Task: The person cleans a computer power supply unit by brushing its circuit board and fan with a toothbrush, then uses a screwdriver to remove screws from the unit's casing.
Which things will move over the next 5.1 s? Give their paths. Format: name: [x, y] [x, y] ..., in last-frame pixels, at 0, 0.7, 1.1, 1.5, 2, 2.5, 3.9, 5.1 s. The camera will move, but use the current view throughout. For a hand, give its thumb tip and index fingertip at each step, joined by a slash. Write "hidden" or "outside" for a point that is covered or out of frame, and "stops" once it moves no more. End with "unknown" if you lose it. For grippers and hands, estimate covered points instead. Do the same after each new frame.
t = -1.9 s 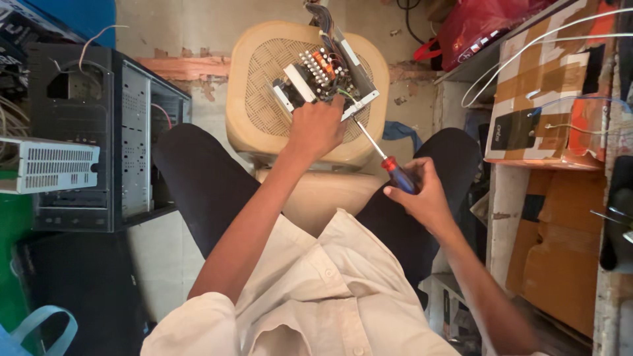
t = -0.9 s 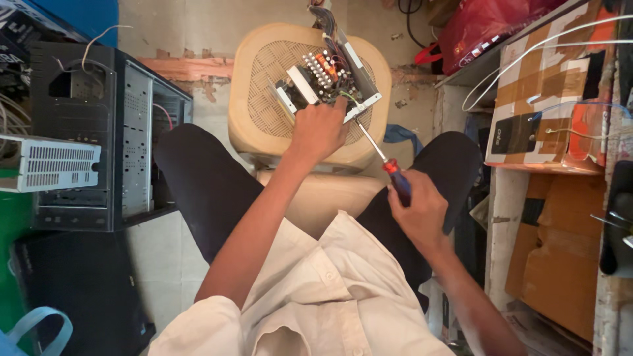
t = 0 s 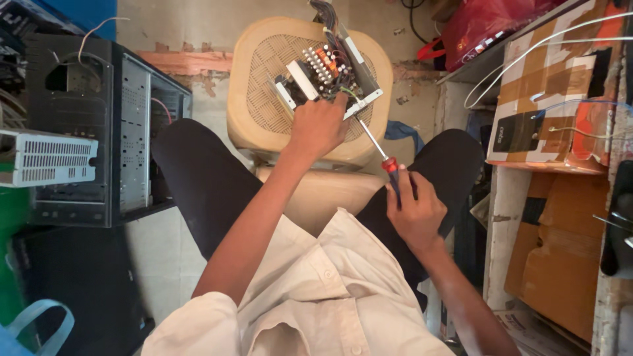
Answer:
right hand: [388, 186]/[400, 169] [392, 186]/[410, 172] [405, 172]/[395, 179] [392, 186]/[411, 174] [395, 185]/[402, 171] [401, 179]/[401, 167] [383, 186]/[391, 167] [403, 176]/[378, 179]

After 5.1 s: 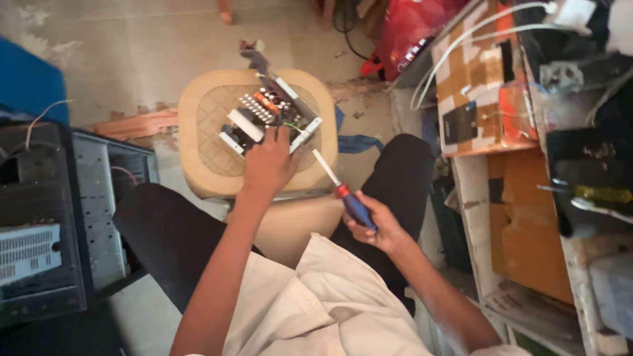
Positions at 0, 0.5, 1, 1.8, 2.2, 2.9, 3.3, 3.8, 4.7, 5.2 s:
screwdriver with red and blue handle: [340, 189] [338, 194] [300, 222] [303, 222] [304, 221] [305, 220] [307, 223] [299, 244] [273, 233] [339, 254]
left hand: [300, 151]/[284, 134] [309, 174]/[301, 165] [316, 227]/[313, 233] [319, 225]/[314, 233] [319, 224]/[314, 232] [319, 223]/[313, 231] [328, 227]/[318, 234] [322, 241]/[319, 231] [294, 230]/[291, 227] [245, 219]/[241, 211]
right hand: [362, 191]/[340, 199] [341, 210]/[336, 199] [460, 177]/[461, 173] [624, 172]/[617, 165] [614, 161]/[617, 157] [609, 147]/[613, 144] [628, 151]/[594, 148] [332, 237]/[333, 226] [303, 261]/[298, 231] [364, 279]/[369, 245]

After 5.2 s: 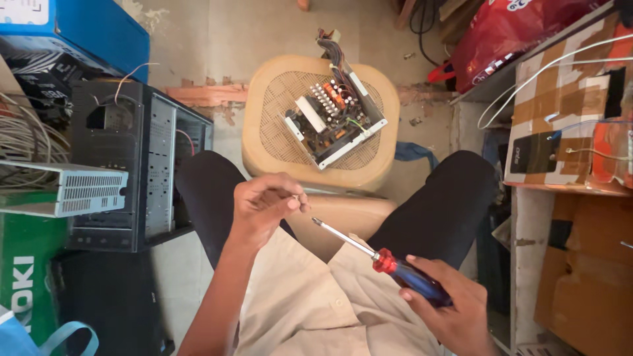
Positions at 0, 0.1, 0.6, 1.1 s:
left hand: [296, 202]/[294, 193] [298, 207]/[300, 200] [306, 214]/[311, 206] [314, 214]/[313, 211]
right hand: [401, 289]/[414, 257] [399, 289]/[414, 255] [400, 283]/[414, 251] [405, 269]/[405, 248]

